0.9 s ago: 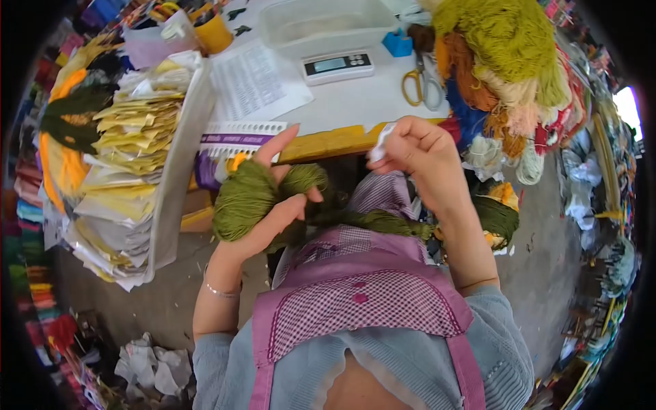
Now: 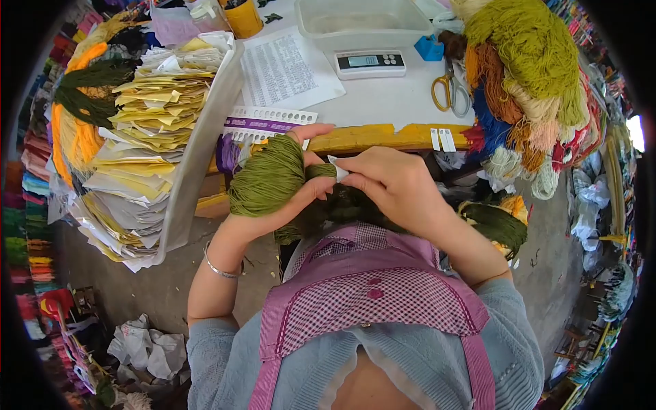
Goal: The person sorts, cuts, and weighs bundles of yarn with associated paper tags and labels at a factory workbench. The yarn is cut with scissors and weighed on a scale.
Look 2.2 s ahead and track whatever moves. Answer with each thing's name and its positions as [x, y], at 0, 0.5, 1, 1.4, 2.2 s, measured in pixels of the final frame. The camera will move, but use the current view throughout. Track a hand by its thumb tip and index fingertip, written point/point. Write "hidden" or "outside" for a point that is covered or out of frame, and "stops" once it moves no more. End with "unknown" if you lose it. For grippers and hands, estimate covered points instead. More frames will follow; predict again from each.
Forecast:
olive green yarn skein: [277, 182] [289, 187] [305, 167] [303, 172] [284, 179]
small white paper label: [338, 169] [358, 185] [341, 152] [332, 160] [310, 164]
left hand: [332, 185]/[330, 135] [347, 198]/[354, 186] [339, 159]/[333, 147] [330, 165]/[325, 154] [307, 169]/[301, 159]
right hand: [353, 181]/[348, 163] [360, 182]/[358, 188] [385, 137]/[385, 107] [437, 40]/[438, 46] [438, 54]/[437, 58]

